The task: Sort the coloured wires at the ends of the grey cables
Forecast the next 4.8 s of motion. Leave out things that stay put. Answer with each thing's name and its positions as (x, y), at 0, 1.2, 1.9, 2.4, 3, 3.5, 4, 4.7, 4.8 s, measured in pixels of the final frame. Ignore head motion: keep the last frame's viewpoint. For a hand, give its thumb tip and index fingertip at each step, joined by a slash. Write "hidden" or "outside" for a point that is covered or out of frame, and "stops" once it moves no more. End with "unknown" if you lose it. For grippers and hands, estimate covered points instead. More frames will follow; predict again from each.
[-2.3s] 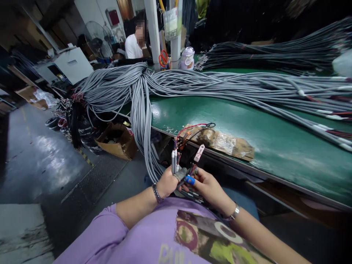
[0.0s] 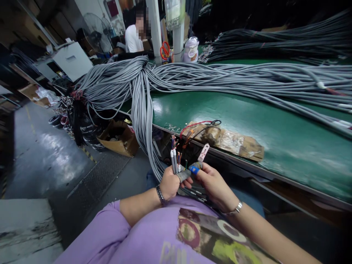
bunch of grey cables with coloured wire ends: (175, 162) (173, 159) (183, 155) (182, 157) (181, 157) (182, 157) (180, 163) (183, 166) (180, 164)
left hand: (192, 170)/(188, 177) (190, 167)/(186, 175) (206, 166)/(200, 172) (204, 168)/(198, 175) (204, 166)/(199, 173) (203, 165)/(198, 173) (199, 171)/(196, 178) (202, 174)/(195, 178) (200, 173)/(193, 177)
right hand: (190, 166)/(194, 172) (198, 163)/(197, 169) (211, 145)/(194, 158) (214, 145)/(198, 154) (212, 148)/(203, 158) (209, 145)/(195, 155) (201, 167)/(199, 174) unknown

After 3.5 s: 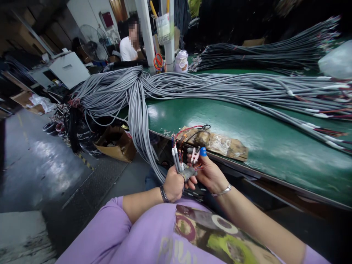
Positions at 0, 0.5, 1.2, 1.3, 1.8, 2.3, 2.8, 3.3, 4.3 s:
bunch of grey cables with coloured wire ends: (177, 160) (176, 166) (178, 168) (176, 167) (178, 166) (182, 170) (178, 168) stops
left hand: (196, 167)/(192, 175) (193, 172)/(191, 179) (196, 175)/(190, 179) (194, 174)/(188, 178) (194, 174)/(189, 179) (199, 183)/(191, 185) (193, 176)/(188, 181) stops
right hand: (201, 148)/(188, 158) (194, 169)/(193, 175) unknown

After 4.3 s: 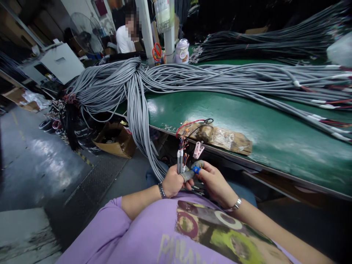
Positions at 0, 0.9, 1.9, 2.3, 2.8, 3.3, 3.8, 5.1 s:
bunch of grey cables with coloured wire ends: (180, 162) (175, 160) (179, 154) (177, 156) (179, 153) (180, 153) (181, 161) (178, 154)
left hand: (196, 170)/(191, 175) (194, 167)/(189, 175) (198, 162)/(196, 168) (198, 166)/(193, 172) (199, 164)/(197, 170) (200, 164)/(197, 169) (200, 171)/(195, 175) (197, 159)/(198, 167)

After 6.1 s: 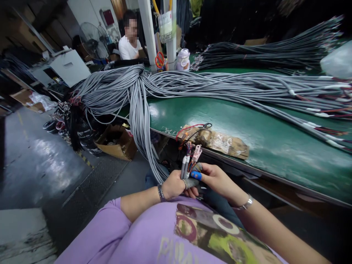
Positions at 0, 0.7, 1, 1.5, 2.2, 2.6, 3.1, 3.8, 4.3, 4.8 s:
bunch of grey cables with coloured wire ends: (185, 168) (179, 164) (179, 164) (180, 166) (179, 165) (172, 162) (179, 156) (180, 158) (176, 158) (177, 159)
left hand: (202, 180)/(196, 190) (196, 174)/(196, 184) (196, 173)/(194, 184) (197, 176)/(194, 182) (195, 174)/(193, 184) (189, 167)/(188, 175) (200, 163)/(200, 173) (200, 164)/(200, 173) (197, 163)/(197, 172) (196, 165)/(197, 174)
right hand: (192, 175)/(193, 177) (194, 170)/(195, 174) (194, 167)/(197, 176) (188, 171)/(191, 173) (191, 170)/(193, 174) (194, 167)/(198, 174) unknown

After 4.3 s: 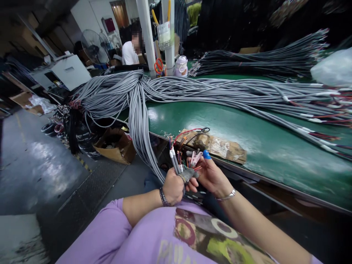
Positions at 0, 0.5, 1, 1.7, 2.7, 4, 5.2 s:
bunch of grey cables with coloured wire ends: (175, 162) (175, 163) (187, 173) (176, 169) (179, 161) (179, 169) (173, 167)
left hand: (195, 168)/(196, 176) (194, 169)/(195, 178) (204, 186)/(197, 193) (194, 177)/(195, 184) (199, 170)/(199, 179) (196, 177)/(195, 189) (192, 175)/(192, 184)
right hand: (202, 150)/(188, 159) (203, 153)/(191, 163) (192, 175)/(192, 179) (192, 171)/(195, 175) unknown

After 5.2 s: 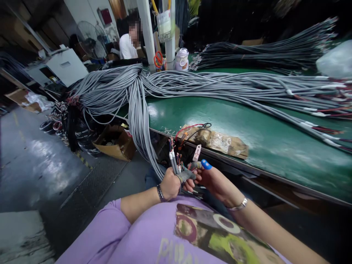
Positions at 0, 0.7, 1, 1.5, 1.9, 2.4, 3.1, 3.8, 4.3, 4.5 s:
left hand: (193, 171)/(193, 180) (197, 170)/(198, 179) (197, 167)/(198, 177) (196, 169)/(195, 181) (193, 168)/(193, 181) (199, 166)/(200, 174) (198, 166)/(199, 174) (195, 162)/(198, 171) (193, 165)/(195, 174) (192, 168)/(193, 177)
right hand: (199, 161)/(196, 173) (204, 151)/(198, 158) (201, 156)/(194, 164) (192, 166)/(192, 162) (193, 168)/(195, 163) unknown

